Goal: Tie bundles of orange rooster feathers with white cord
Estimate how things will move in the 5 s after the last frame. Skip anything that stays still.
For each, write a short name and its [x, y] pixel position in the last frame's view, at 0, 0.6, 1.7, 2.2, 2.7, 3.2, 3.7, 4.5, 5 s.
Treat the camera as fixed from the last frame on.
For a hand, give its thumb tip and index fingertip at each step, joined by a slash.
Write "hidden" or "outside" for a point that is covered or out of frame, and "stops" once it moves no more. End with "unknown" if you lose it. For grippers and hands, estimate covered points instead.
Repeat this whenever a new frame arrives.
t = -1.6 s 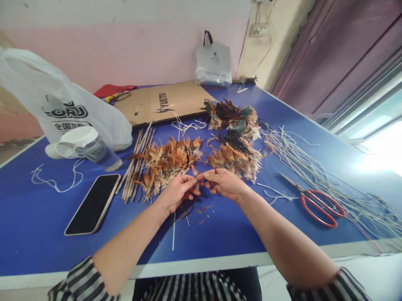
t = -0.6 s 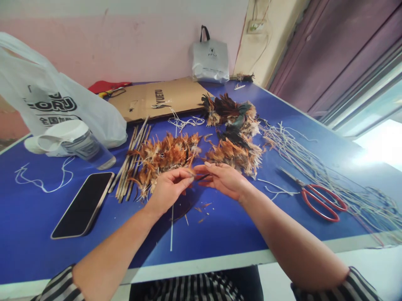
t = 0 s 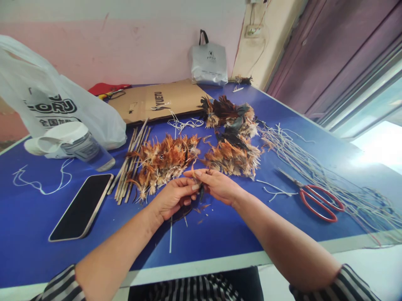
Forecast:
left hand: [200, 188]/[197, 191] [199, 188]/[196, 193] [193, 188]/[188, 188] [195, 187]/[190, 187] [196, 187]/[193, 188] [194, 183]/[192, 183] [192, 181]/[191, 182] [196, 185]/[192, 187] [197, 184]/[192, 188]
right hand: [195, 172]/[185, 176] [199, 178]/[190, 167] [199, 178]/[197, 177] [197, 178]/[196, 179] [194, 181]/[196, 181] [198, 173]/[199, 177] [199, 175]/[202, 180] [195, 179]/[196, 180] [195, 174]/[198, 183]

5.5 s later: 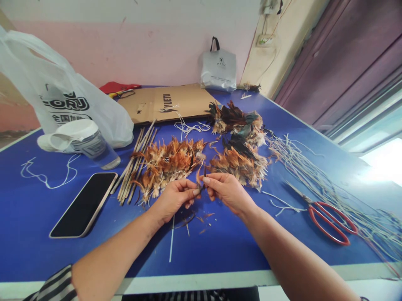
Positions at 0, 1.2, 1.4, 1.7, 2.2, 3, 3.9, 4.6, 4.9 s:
orange rooster feather bundle: [200, 181] [203, 183] [203, 182] [202, 181] [191, 167] [210, 172] [205, 179] [194, 165] [195, 166]
left hand: [201, 191]/[197, 192] [201, 197]/[201, 197] [201, 198]/[199, 200] [200, 194]/[196, 195] [194, 178]/[191, 177] [209, 182]/[210, 181] [208, 180]/[209, 179] [195, 169]/[196, 170] [196, 170]/[197, 172]
right hand: [203, 179]/[200, 185] [202, 183]/[205, 188] [201, 184]/[205, 188] [207, 178]/[207, 181] [224, 177]/[224, 177] [216, 175]/[217, 179] [211, 182]/[205, 183] [197, 222]/[198, 217] [190, 230]/[182, 232]

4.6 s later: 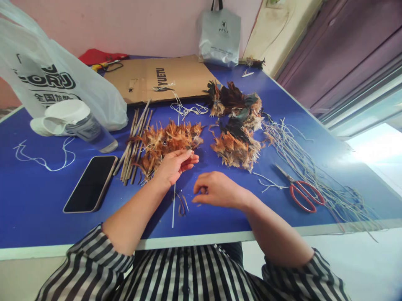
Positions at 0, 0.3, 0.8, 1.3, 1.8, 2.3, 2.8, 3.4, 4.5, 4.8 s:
orange rooster feather bundle: [192, 149] [192, 150] [198, 151] [202, 154] [202, 155] [203, 155] [204, 157] [195, 150] [204, 151] [205, 153]
left hand: [193, 153]/[193, 154] [194, 154]/[194, 155] [196, 157]/[197, 158] [202, 165]/[204, 165] [205, 167]/[204, 167] [207, 167]/[204, 168] [207, 168]/[205, 170] [198, 159]/[198, 159] [203, 165]/[206, 163] [205, 167]/[206, 165]
right hand: [195, 198]/[195, 194] [189, 204]/[181, 206] [204, 162]/[206, 167] [208, 154]/[209, 159] [211, 153]/[211, 157] [208, 156]/[210, 160] [221, 147]/[223, 151] [234, 158]/[232, 162] [208, 163]/[208, 164] [208, 164]/[210, 166]

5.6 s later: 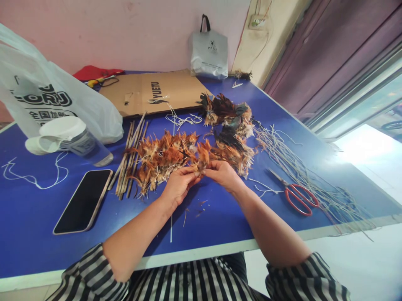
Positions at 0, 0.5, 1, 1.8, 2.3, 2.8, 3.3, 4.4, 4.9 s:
orange rooster feather bundle: [201, 160] [201, 159] [196, 161] [200, 160] [202, 163] [204, 166] [206, 165] [191, 159] [192, 159]
left hand: [203, 174]/[199, 171] [200, 174]/[195, 171] [198, 170]/[193, 168] [201, 174]/[198, 171] [205, 179]/[205, 176] [206, 177]/[205, 178] [207, 177]/[207, 175] [198, 170]/[200, 170] [198, 172]/[200, 171]
right hand: [202, 172]/[204, 173] [201, 172]/[204, 173] [198, 170]/[201, 172] [201, 170]/[202, 171] [205, 173]/[206, 175] [204, 174]/[202, 174] [201, 172]/[201, 172] [223, 167]/[223, 168] [218, 166]/[220, 170]

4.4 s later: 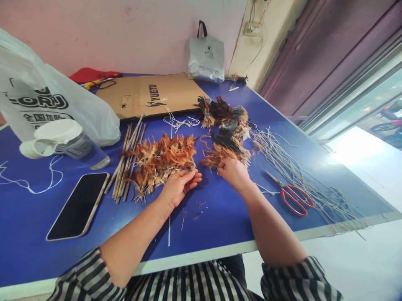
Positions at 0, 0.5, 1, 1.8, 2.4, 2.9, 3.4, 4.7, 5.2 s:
orange rooster feather bundle: [189, 161] [189, 162] [191, 164] [193, 167] [194, 163] [196, 162] [196, 166] [207, 173] [208, 171]
left hand: [196, 172]/[197, 172] [196, 175]/[198, 173] [199, 175]/[200, 173] [197, 174]/[198, 172] [197, 176]/[200, 174] [201, 180]/[202, 179] [197, 176]/[199, 175] [202, 179]/[203, 183] [203, 181]/[204, 183]
right hand: [221, 169]/[220, 170] [215, 168]/[218, 172] [211, 170]/[215, 175] [209, 188]/[208, 191] [207, 169]/[209, 171] [202, 171]/[204, 174] [202, 173]/[206, 175] [204, 178]/[205, 178] [203, 175]/[204, 178]

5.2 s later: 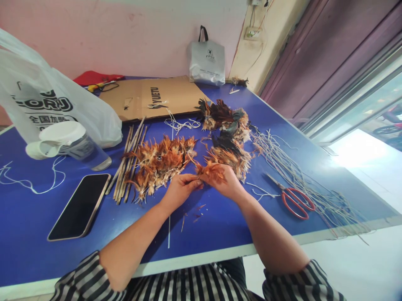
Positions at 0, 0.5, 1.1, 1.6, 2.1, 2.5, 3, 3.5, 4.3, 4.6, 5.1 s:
orange rooster feather bundle: [208, 173] [193, 164] [197, 164] [201, 166] [194, 163] [195, 162] [198, 163] [197, 162] [194, 160] [188, 157] [191, 158]
short white cord: [266, 195] [266, 195] [266, 195] [266, 195] [261, 195] [262, 186] [268, 177] [273, 168] [202, 177] [204, 174] [201, 176]
left hand: [204, 183]/[205, 185] [198, 175]/[199, 176] [200, 178]/[201, 182] [199, 178]/[202, 180] [200, 177]/[201, 178] [201, 178]/[203, 180] [203, 180]/[205, 181] [203, 179]/[204, 181] [200, 178]/[201, 178] [196, 173]/[196, 174] [197, 174]/[196, 176]
right hand: [203, 177]/[204, 180] [197, 186]/[199, 163] [200, 182]/[202, 166] [270, 178]/[267, 179] [266, 198]/[262, 198] [265, 186]/[265, 185] [277, 176]/[278, 177] [272, 170]/[272, 166] [208, 177]/[204, 178] [212, 173]/[209, 174] [207, 175]/[205, 176]

